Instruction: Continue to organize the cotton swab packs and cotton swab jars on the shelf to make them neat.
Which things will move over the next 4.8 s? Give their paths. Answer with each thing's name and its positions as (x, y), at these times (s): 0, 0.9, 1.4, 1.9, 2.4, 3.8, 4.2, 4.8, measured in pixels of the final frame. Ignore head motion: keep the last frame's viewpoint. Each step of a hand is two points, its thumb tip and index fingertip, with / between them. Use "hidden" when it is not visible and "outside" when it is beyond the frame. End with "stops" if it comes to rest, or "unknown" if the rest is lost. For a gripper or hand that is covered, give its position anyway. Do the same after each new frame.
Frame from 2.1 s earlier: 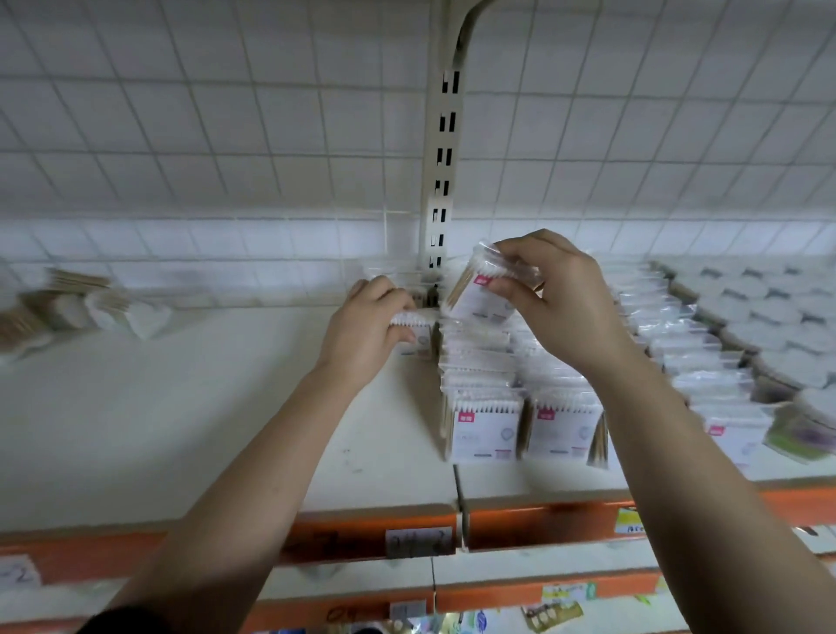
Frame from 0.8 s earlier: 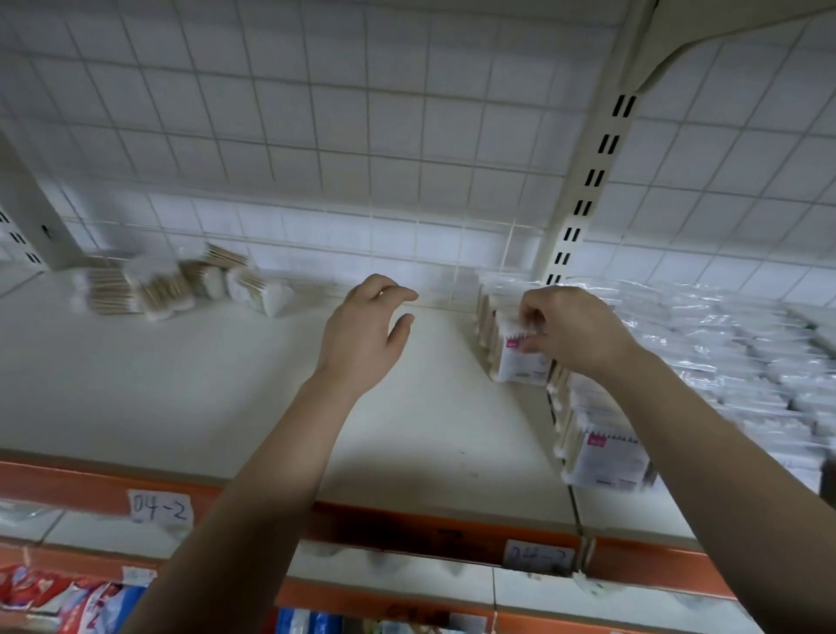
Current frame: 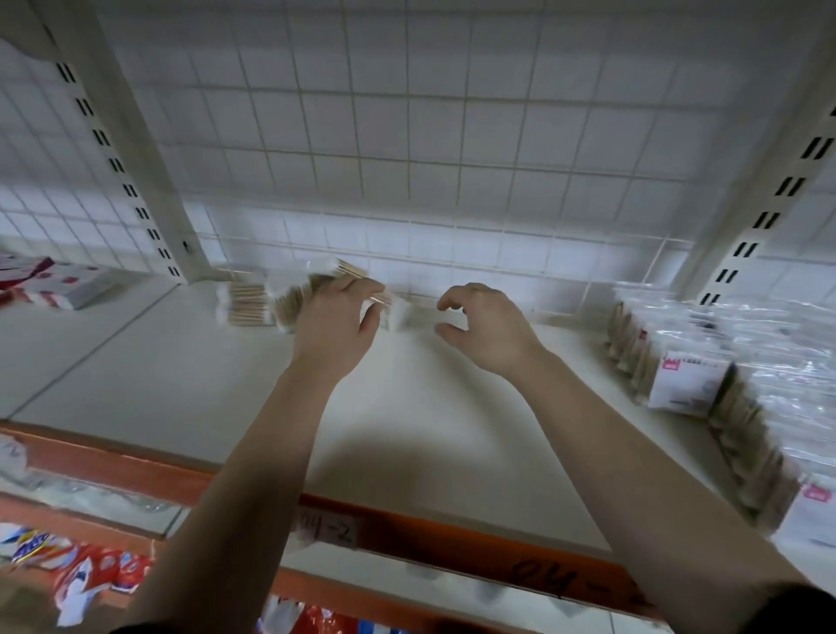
heart-shaped cotton swab jar: (392, 311) (391, 305) (422, 314) (452, 322) (551, 330) hidden hidden outside
heart-shaped cotton swab jar: (290, 305) (290, 305) (309, 292) (315, 297) (440, 300) outside outside outside
left hand: (370, 309)/(376, 292) (334, 310)/(339, 294) (311, 300)/(298, 264) (326, 303)/(308, 277) (438, 287)/(445, 264) outside outside outside
right hand: (434, 325)/(437, 306) (399, 327)/(403, 282) (428, 330)/(419, 289) (455, 322)/(457, 299) (540, 334)/(557, 291) outside outside outside

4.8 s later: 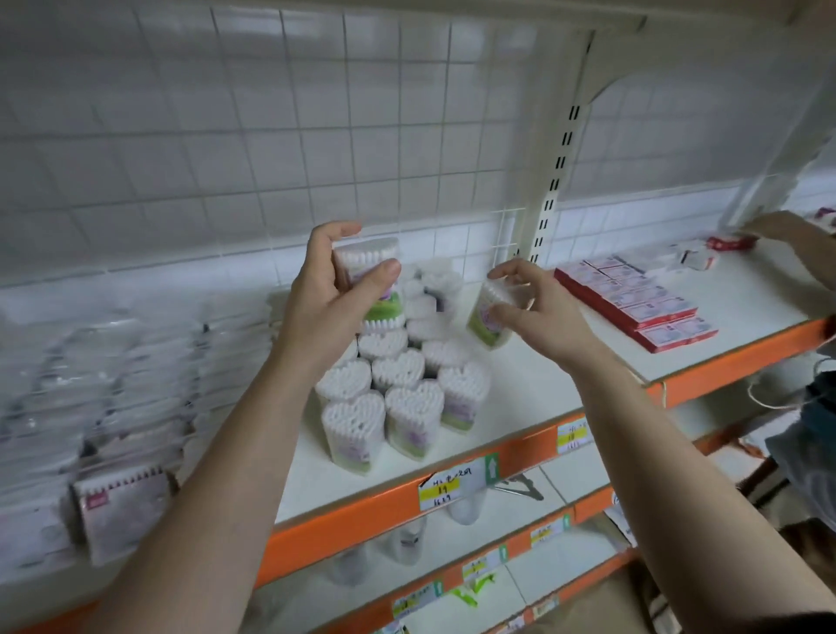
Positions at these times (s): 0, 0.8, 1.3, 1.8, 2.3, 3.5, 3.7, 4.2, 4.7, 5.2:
heart-shaped cotton swab jar: (498, 311) (529, 293) (556, 290) (556, 290) (556, 290) hidden hidden hidden hidden hidden
heart-shaped cotton swab jar: (372, 281) (442, 268) (498, 275) (490, 332) (489, 324) hidden hidden hidden hidden hidden
left hand: (399, 265)/(371, 233) (451, 267)/(409, 233) (504, 280)/(477, 246) (493, 345)/(481, 303) (491, 327)/(469, 294) outside outside unknown
right hand: (488, 314)/(491, 277) (457, 322)/(464, 296) (489, 340)/(485, 319) (493, 337)/(490, 335) (510, 307)/(498, 297) outside outside outside outside outside

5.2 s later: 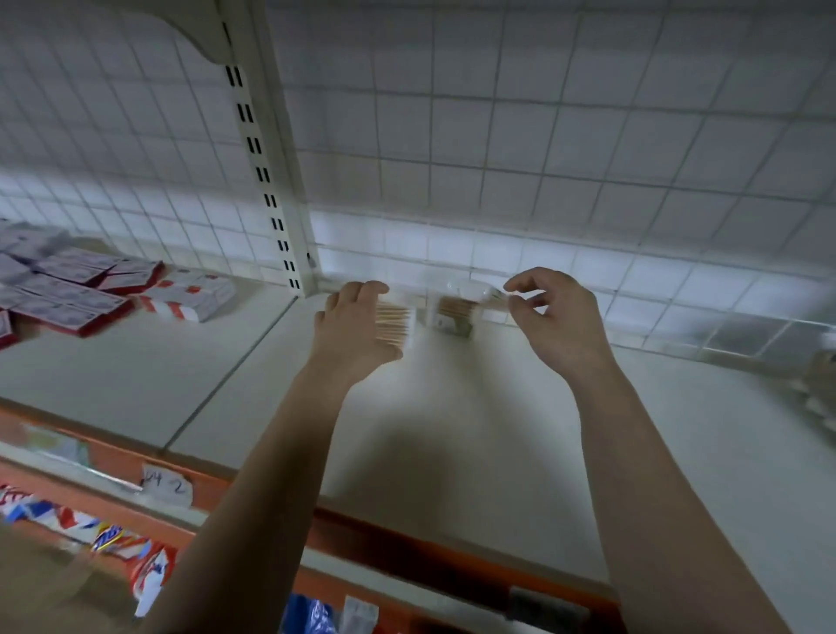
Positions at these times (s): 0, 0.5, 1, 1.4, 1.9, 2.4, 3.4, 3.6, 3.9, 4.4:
heart-shaped cotton swab jar: (391, 327) (400, 318) (394, 332) (424, 336) (544, 364) (834, 489) outside (821, 494) (813, 487) outside
cotton swab pack with pink label: (490, 295) (502, 299) (497, 283) (546, 302) (667, 362) outside outside outside outside outside
left hand: (397, 353)/(385, 292) (417, 339)/(390, 296) (415, 326)/(399, 312) (447, 334)/(429, 315) (575, 366)/(546, 334) outside/(817, 440) outside/(814, 451) outside/(804, 451) outside/(803, 446) outside
right hand: (513, 297)/(504, 291) (487, 299)/(491, 278) (513, 280)/(516, 279) (557, 318)/(561, 305) (672, 368)/(695, 342) outside outside outside outside outside

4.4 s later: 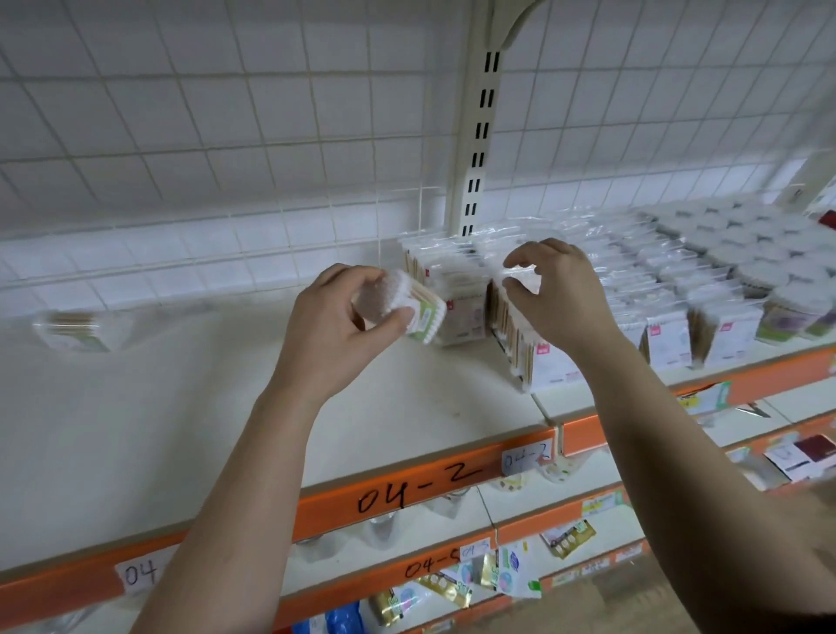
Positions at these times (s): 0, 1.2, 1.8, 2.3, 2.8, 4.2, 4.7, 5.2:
heart-shaped cotton swab jar: (404, 305) outside outside outside outside hidden hidden hidden
left hand: (413, 310)/(394, 282) outside outside outside outside (654, 401)/(587, 363) (331, 502)/(269, 465) (65, 414)/(14, 388)
right hand: (515, 279)/(510, 263) outside outside outside outside (639, 354)/(622, 346) (355, 393)/(338, 379) (150, 346)/(139, 328)

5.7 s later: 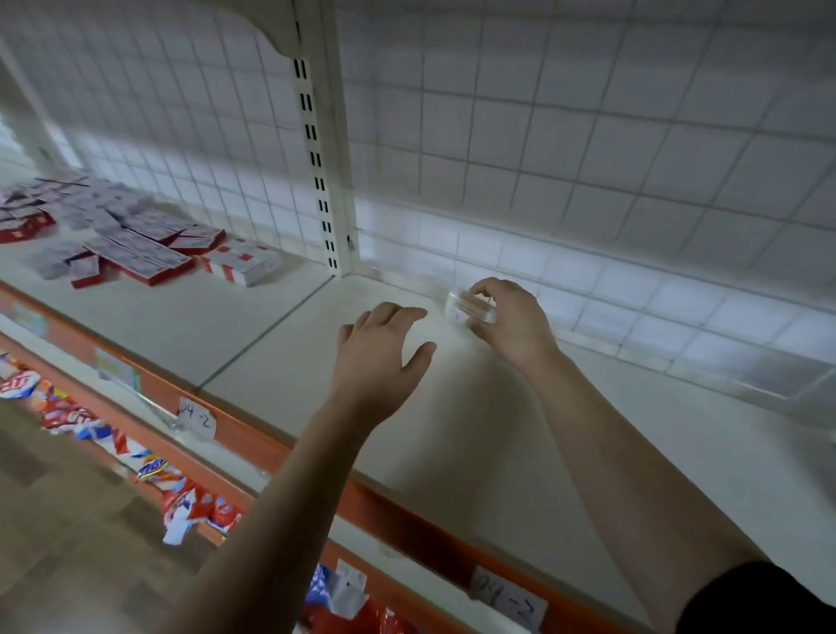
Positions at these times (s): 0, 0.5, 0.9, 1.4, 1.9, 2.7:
heart-shaped cotton swab jar: (470, 310) (493, 304) (657, 348) outside hidden hidden
left hand: (427, 338)/(420, 306) (435, 319)/(435, 289) (601, 351)/(603, 314) outside unknown
right hand: (470, 322)/(472, 294) (484, 323)/(496, 267) (660, 364)/(675, 322) outside unknown

